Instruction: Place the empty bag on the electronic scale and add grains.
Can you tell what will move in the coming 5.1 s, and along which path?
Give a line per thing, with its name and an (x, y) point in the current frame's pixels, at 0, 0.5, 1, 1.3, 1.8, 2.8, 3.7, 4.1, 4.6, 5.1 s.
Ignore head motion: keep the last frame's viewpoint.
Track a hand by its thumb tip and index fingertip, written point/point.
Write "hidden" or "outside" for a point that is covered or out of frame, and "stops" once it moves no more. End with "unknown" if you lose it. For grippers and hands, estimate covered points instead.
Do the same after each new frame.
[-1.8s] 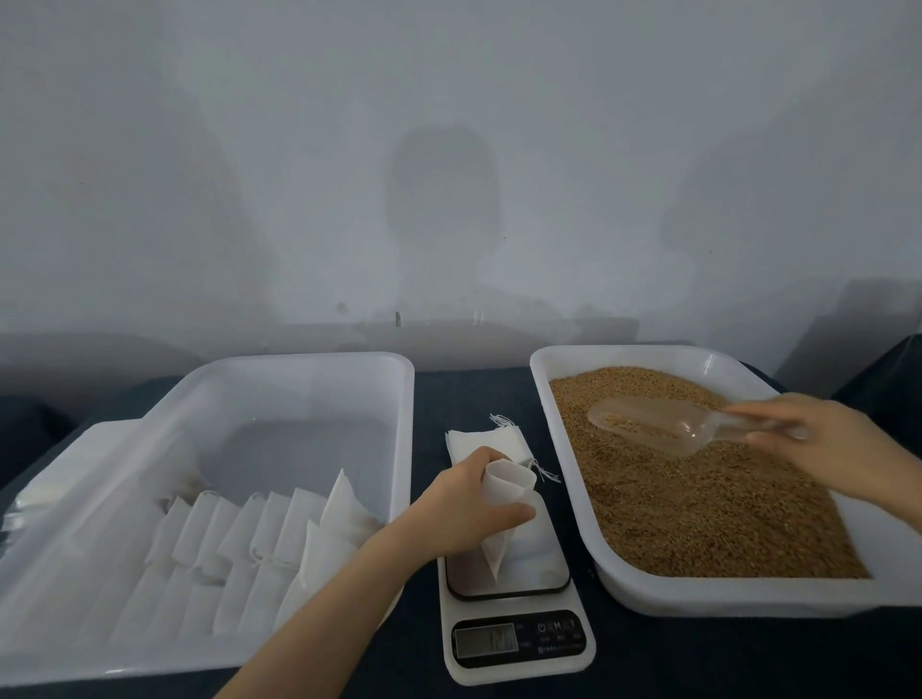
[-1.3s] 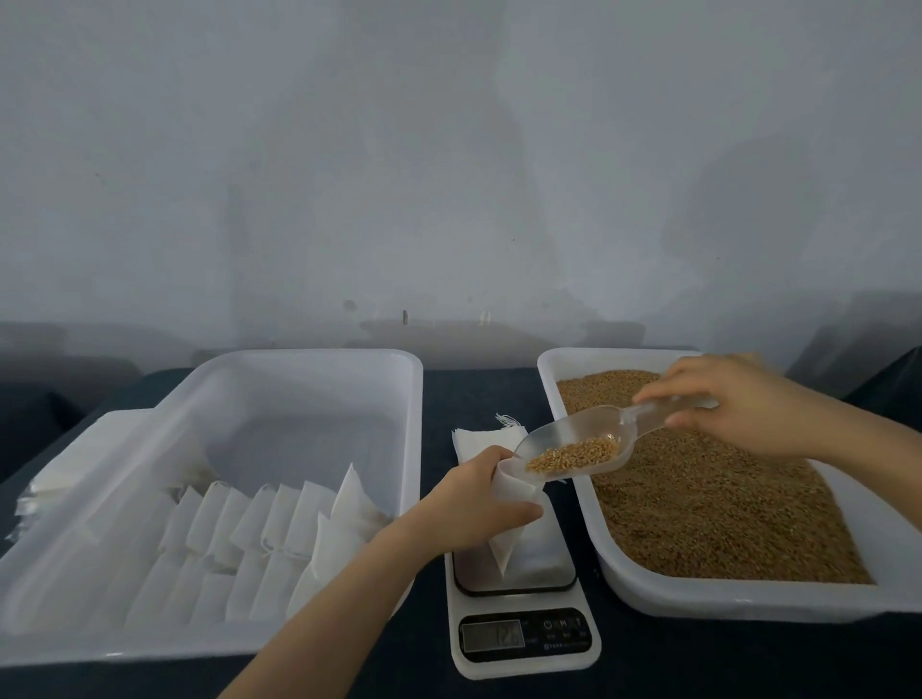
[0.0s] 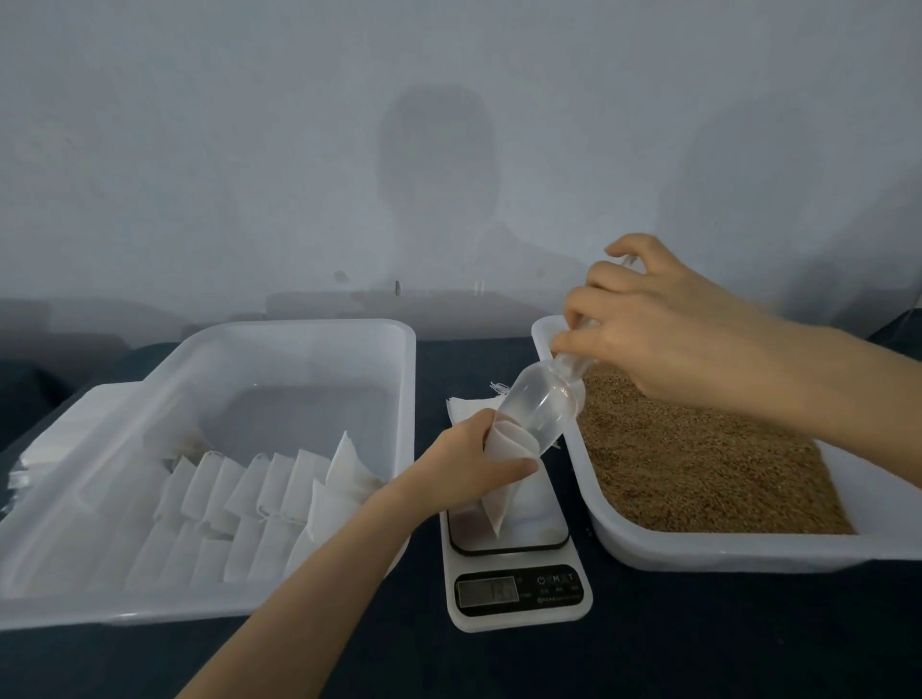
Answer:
clear plastic scoop: (552, 392) (569, 376) (670, 385) (670, 414) (665, 427) (613, 400) (568, 371) (647, 395) (682, 407) (682, 407)
left hand: (536, 458)/(517, 421) (533, 456)/(511, 418) (533, 456)/(514, 421) (534, 457)/(515, 422) (533, 457)/(515, 422) (534, 459)/(516, 420) (529, 451)/(511, 427) (527, 450)/(511, 426) (529, 450)/(512, 427) (522, 478)/(508, 434)
right hand: (611, 328)/(566, 346) (652, 345)/(601, 328) (705, 413)/(695, 392) (724, 423)/(703, 394) (713, 431)/(694, 403) (667, 392)/(636, 369) (678, 351)/(612, 334) (695, 414)/(681, 404) (574, 420)/(564, 399) (516, 439)/(516, 440)

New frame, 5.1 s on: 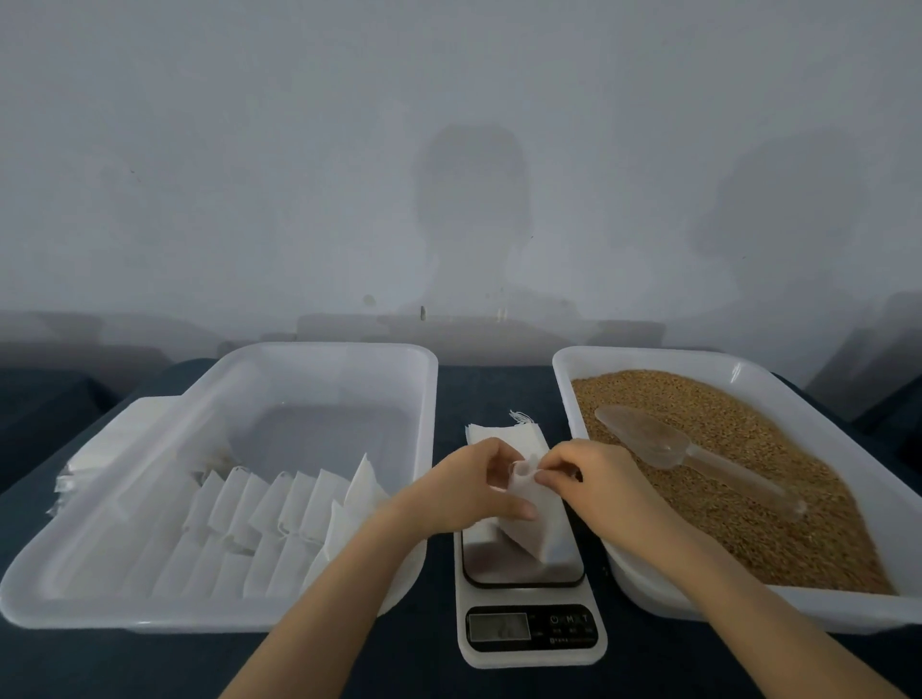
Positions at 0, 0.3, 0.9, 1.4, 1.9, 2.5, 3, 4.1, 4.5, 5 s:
small white filter bag: (530, 515) (543, 501) (531, 498) (522, 500) (522, 502) (522, 501) (515, 492) (218, 458) (211, 446) (211, 446)
small white filter bag: (507, 437) (507, 437) (507, 437) (507, 437) (507, 437) (507, 437) (507, 437) (507, 437) (507, 437) (531, 439)
left hand: (537, 510)/(525, 465) (531, 495)/(523, 452) (511, 471)/(504, 473) (497, 474)/(494, 473) (502, 474)/(498, 470) (503, 475)/(499, 471) (505, 476)/(482, 482) (204, 434)/(206, 422) (480, 416)/(477, 417) (491, 455)/(490, 439)
right hand: (533, 470)/(533, 472) (548, 472)/(542, 453) (554, 462)/(548, 448) (549, 476)/(542, 454) (555, 471)/(545, 456) (554, 473)/(544, 457) (558, 459)/(548, 441) (595, 441)/(575, 433) (621, 435)/(604, 427) (618, 434)/(601, 430)

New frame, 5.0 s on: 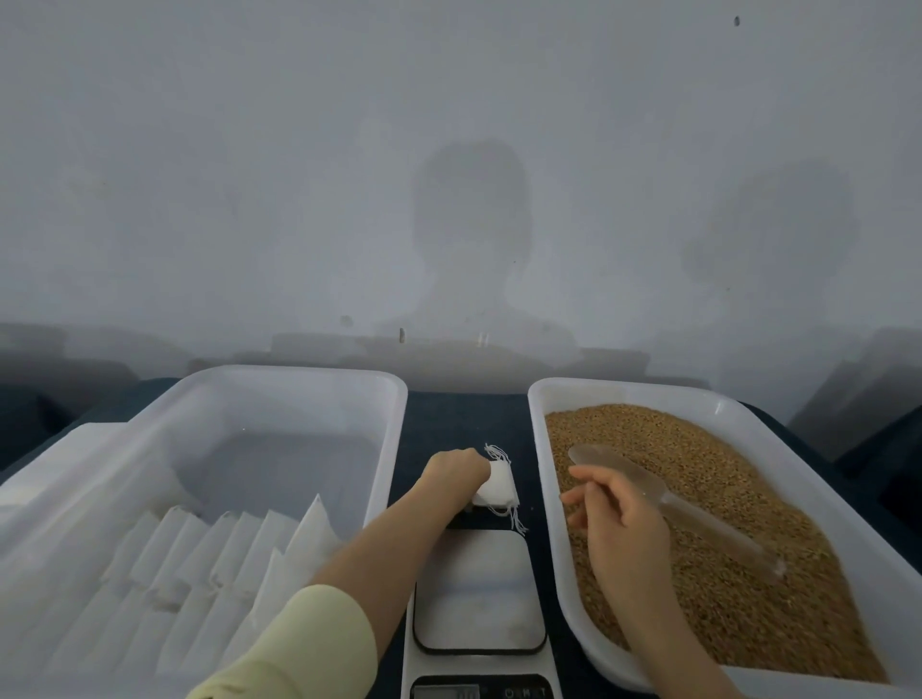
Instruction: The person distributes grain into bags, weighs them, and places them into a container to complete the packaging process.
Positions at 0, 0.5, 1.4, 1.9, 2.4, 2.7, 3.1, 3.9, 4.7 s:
small white filter bag: (494, 483) (483, 467) (462, 582) (464, 586) (482, 567) (489, 565) (498, 555) (494, 559) (490, 568)
left hand: (458, 494)/(459, 475) (475, 462)/(464, 483) (489, 523)/(478, 548) (485, 543)/(469, 559) (517, 606)/(512, 494) (520, 564)/(522, 495) (530, 587)/(514, 491) (518, 576)/(516, 497) (515, 580)/(505, 507)
right hand: (584, 483)/(565, 479) (556, 483)/(538, 464) (485, 545)/(502, 558) (503, 562)/(483, 548) (487, 538)/(488, 566) (496, 514)/(525, 573) (506, 509)/(536, 562) (489, 528)/(485, 543) (672, 519)/(679, 510)

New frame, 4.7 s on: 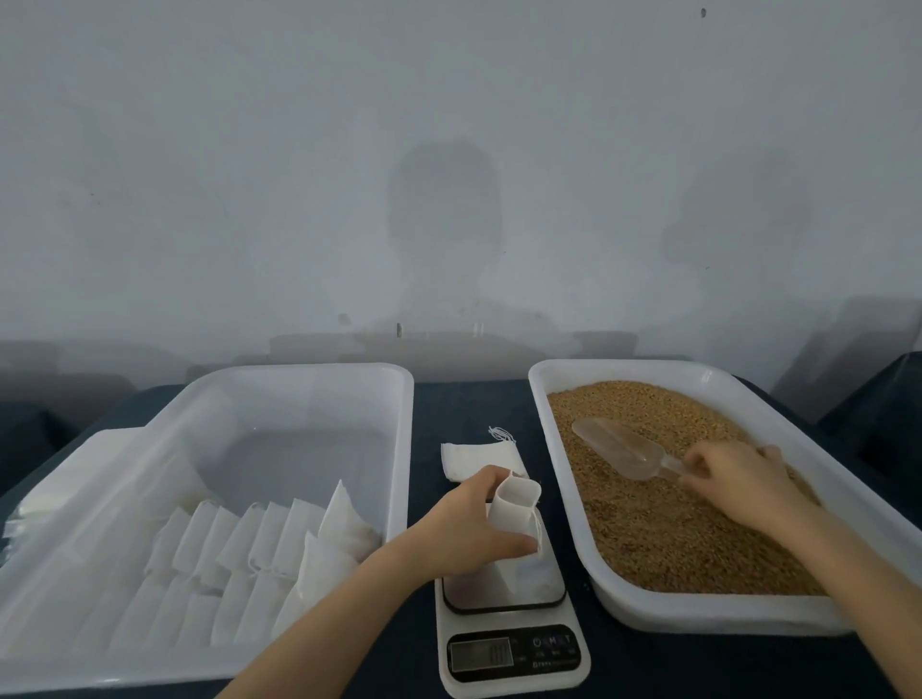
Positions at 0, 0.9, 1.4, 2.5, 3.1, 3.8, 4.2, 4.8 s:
clear plastic scoop: (648, 457) (643, 458) (671, 449) (593, 463) (563, 450) (586, 386) (724, 454) (664, 480)
left hand: (536, 541)/(520, 477) (531, 543)/(515, 476) (531, 544)/(515, 476) (540, 523)/(522, 472) (540, 516)/(520, 475) (530, 513)/(513, 478) stops
right hand: (672, 478)/(677, 470) (672, 477)/(660, 455) (712, 478)/(700, 452) (642, 443)/(614, 433) (589, 405)/(585, 409) (659, 353)/(652, 337) (765, 464)/(775, 444) (687, 480)/(682, 463)

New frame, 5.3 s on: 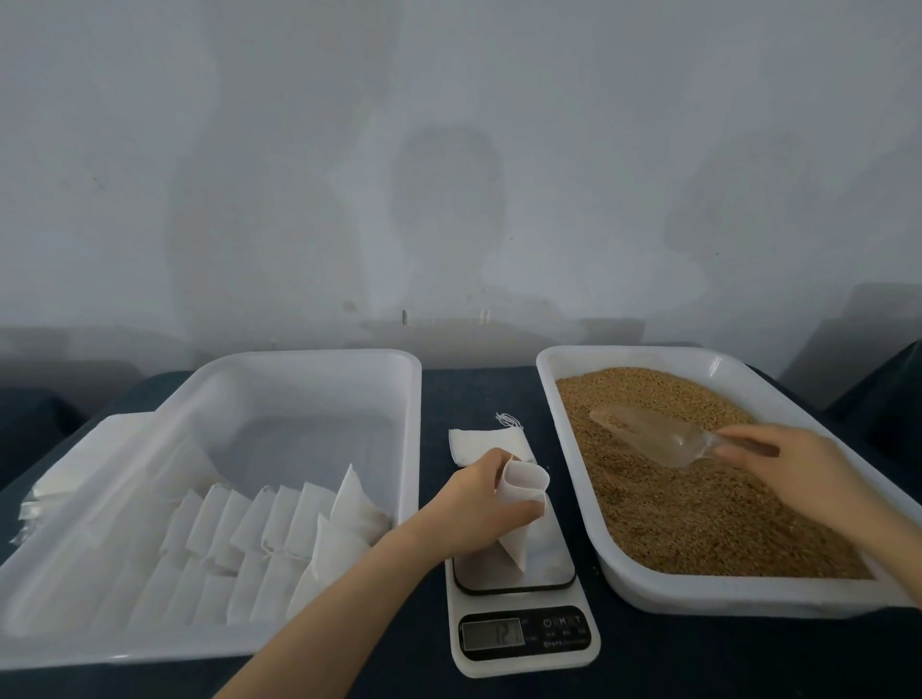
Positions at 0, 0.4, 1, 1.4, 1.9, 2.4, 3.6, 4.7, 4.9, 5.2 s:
clear plastic scoop: (677, 441) (623, 432) (600, 442) (574, 439) (551, 431) (607, 379) (682, 473) (580, 431) (566, 431) (563, 425)
right hand: (709, 453)/(702, 437) (678, 429)/(657, 404) (638, 417)/(616, 397) (596, 408)/(577, 388) (558, 396)/(561, 383) (652, 357)/(652, 332) (720, 474)/(715, 457) (614, 411)/(596, 385) (609, 408)/(595, 383) (615, 384)/(605, 366)

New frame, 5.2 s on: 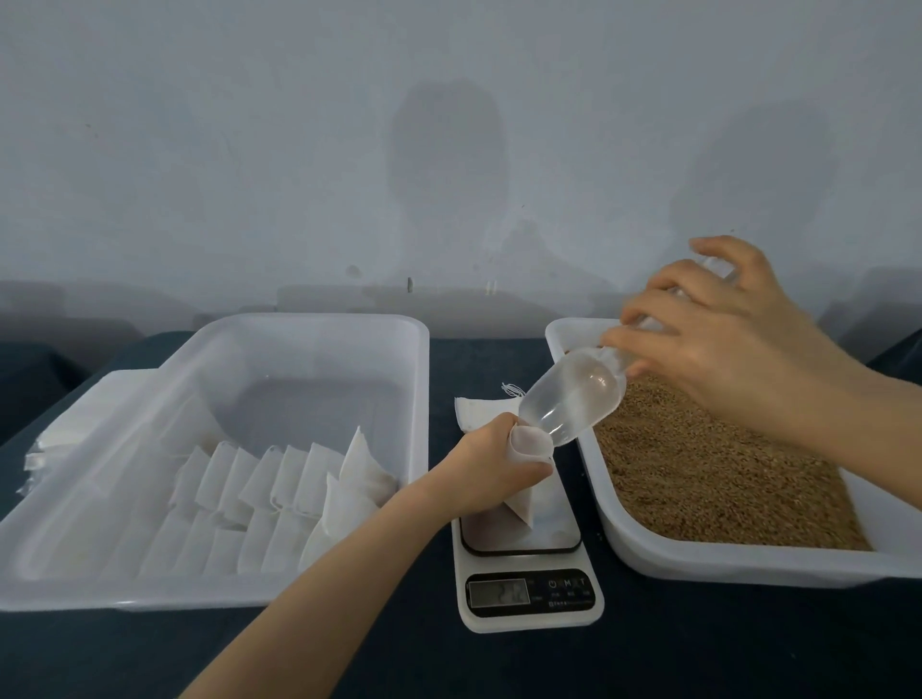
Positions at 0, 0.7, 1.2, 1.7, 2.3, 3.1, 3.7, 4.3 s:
clear plastic scoop: (583, 389) (665, 430) (681, 433) stops
left hand: (549, 459)/(531, 427) (549, 458)/(531, 429) (540, 478)/(525, 437) (497, 436)/(496, 437) (501, 443)/(495, 447) (498, 435)/(495, 440) stops
right hand: (637, 350)/(628, 332) (671, 429)/(680, 414) (532, 455)/(536, 455) (551, 437)/(550, 429) stops

